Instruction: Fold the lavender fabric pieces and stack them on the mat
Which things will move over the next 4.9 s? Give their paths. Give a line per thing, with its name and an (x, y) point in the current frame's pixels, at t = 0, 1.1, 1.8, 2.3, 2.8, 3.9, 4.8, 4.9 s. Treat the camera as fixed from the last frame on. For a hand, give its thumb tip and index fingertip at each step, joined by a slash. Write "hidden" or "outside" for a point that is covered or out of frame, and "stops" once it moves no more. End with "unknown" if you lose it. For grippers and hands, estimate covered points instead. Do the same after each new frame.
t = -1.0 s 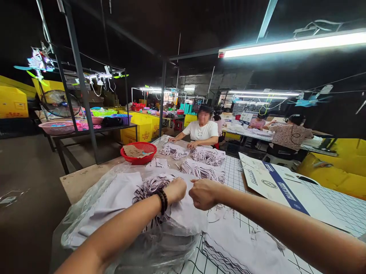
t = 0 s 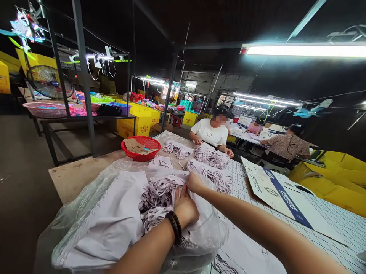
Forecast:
lavender camisole: (246, 253) (246, 253) (246, 253) (237, 253) (239, 257) (245, 258) (249, 261) (253, 260)
left hand: (195, 212)/(190, 196) (199, 212)/(191, 196) (238, 257)/(242, 249) (216, 224)/(212, 220) (216, 221)/(211, 220) (216, 221)/(213, 223) (218, 231)/(217, 236) (217, 229)/(216, 233)
right hand: (187, 185)/(185, 183) (184, 179)/(175, 174) outside outside outside outside outside outside

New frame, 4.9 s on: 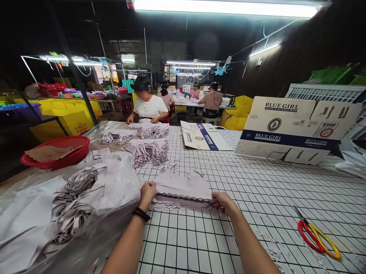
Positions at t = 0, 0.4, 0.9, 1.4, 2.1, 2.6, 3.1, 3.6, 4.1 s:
lavender camisole: (183, 187) (183, 190) (187, 182) (185, 252) (185, 266) stops
lavender camisole: hidden hidden (182, 196) (182, 196) (182, 196) (182, 196) (182, 196) (181, 191) (182, 186)
left hand: (155, 183)/(156, 187) (158, 187)/(158, 190) (158, 173)/(157, 177) (143, 250)/(143, 245) (163, 229)/(165, 221) (154, 197)/(155, 194) (155, 189)/(152, 188) (157, 188)/(156, 190) (156, 180)/(157, 182)
right hand: (210, 198)/(213, 200) (207, 194)/(212, 200) (215, 181)/(216, 185) (224, 261)/outside unknown

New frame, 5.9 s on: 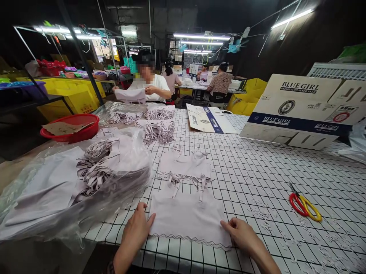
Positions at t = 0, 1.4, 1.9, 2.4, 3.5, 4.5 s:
lavender camisole: (184, 166) (185, 165) (185, 164) (185, 165) (186, 160) (190, 215)
left hand: (152, 212)/(149, 209) (163, 162)/(161, 165) stops
right hand: (223, 218)/(230, 229) (206, 166)/(211, 169) (206, 167)/(211, 171) (206, 165)/(211, 171) (209, 161)/(212, 162) (225, 220)/(231, 229)

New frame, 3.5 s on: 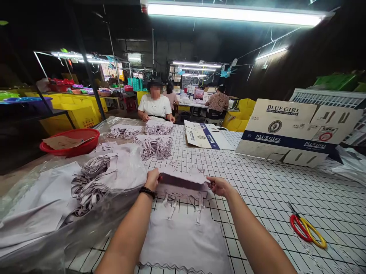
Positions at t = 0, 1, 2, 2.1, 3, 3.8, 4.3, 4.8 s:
lavender camisole: (183, 176) (187, 239) (183, 244) (183, 244) (183, 244) (183, 244) (183, 244) hidden
lavender camisole: hidden (181, 184) (181, 184) (181, 184) (183, 182) (183, 181) (185, 174) (183, 234)
right hand: (206, 177)/(209, 179) (224, 246)/(231, 256) (223, 232)/(229, 241) (218, 212)/(221, 217) (207, 185)/(208, 186) (202, 188)/(207, 189) (209, 170)/(210, 172) (220, 242)/(224, 253)

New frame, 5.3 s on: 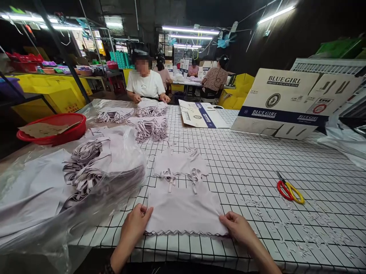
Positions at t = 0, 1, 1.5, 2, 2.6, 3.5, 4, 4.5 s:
lavender camisole: (181, 164) (181, 164) (181, 164) (181, 164) (181, 164) (181, 162) (183, 156) (188, 179)
left hand: (151, 207)/(146, 215) (172, 208)/(167, 190) (172, 209)/(168, 190) (172, 208)/(168, 190) (172, 205)/(166, 188) (158, 163)/(156, 164) (155, 149)/(156, 152) (153, 170)/(152, 175)
right hand: (217, 216)/(226, 224) (170, 172)/(167, 171) (170, 169)/(170, 167) (169, 167)/(172, 170) (179, 163)/(179, 165) (202, 168)/(207, 168) (205, 155)/(208, 157) (218, 176)/(224, 181)

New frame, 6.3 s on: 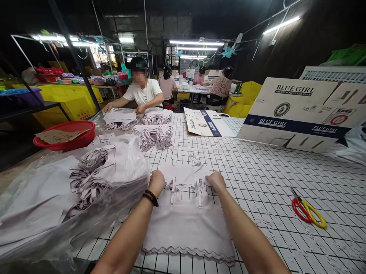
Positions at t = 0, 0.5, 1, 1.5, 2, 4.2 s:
lavender camisole: (184, 175) (184, 176) (187, 161) (188, 221) (188, 227) hidden
left hand: (161, 176)/(159, 175) (163, 175)/(160, 177) (158, 154)/(161, 158) (152, 214)/(151, 218) (149, 222)/(146, 231) (45, 173)/(44, 174)
right hand: (206, 178)/(209, 178) (204, 175)/(209, 177) (211, 157)/(213, 159) (221, 222)/(233, 229) (224, 235)/(234, 244) unknown

